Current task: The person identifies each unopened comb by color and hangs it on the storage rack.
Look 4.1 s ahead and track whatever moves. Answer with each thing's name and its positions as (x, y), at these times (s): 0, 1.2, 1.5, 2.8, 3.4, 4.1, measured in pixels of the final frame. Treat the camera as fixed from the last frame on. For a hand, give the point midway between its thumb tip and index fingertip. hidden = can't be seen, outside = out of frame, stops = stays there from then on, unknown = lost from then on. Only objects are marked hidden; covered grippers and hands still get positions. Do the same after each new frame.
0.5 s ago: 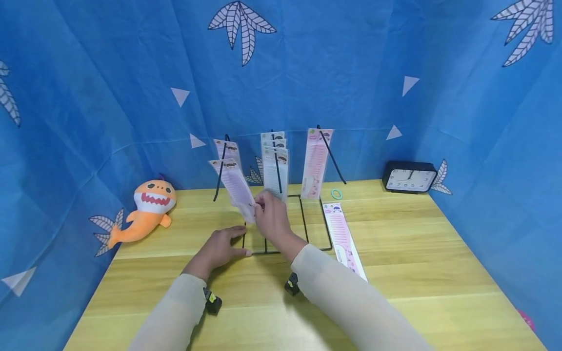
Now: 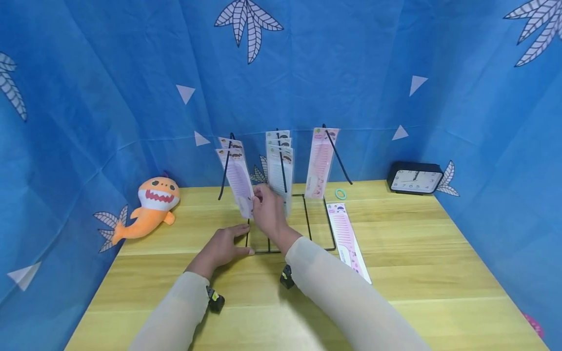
right hand: (255, 193) (247, 193) (247, 194) (342, 234) (355, 242) (360, 247)

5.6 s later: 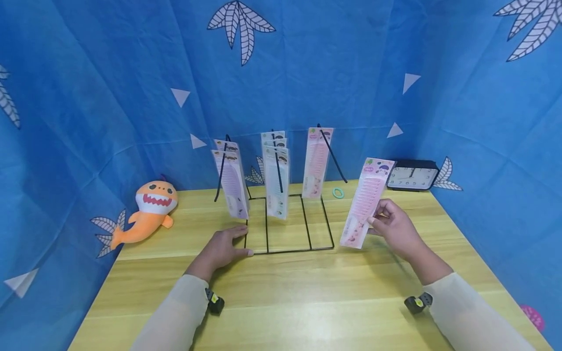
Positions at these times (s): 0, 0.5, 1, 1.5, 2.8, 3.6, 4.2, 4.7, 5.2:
packaged pink comb: (367, 202) (353, 215) (343, 218) (344, 217) (325, 181) (322, 173) stops
right hand: (369, 214) (358, 223) (351, 225) (351, 225) (336, 190) (333, 181) (330, 180) (330, 180) (336, 182)

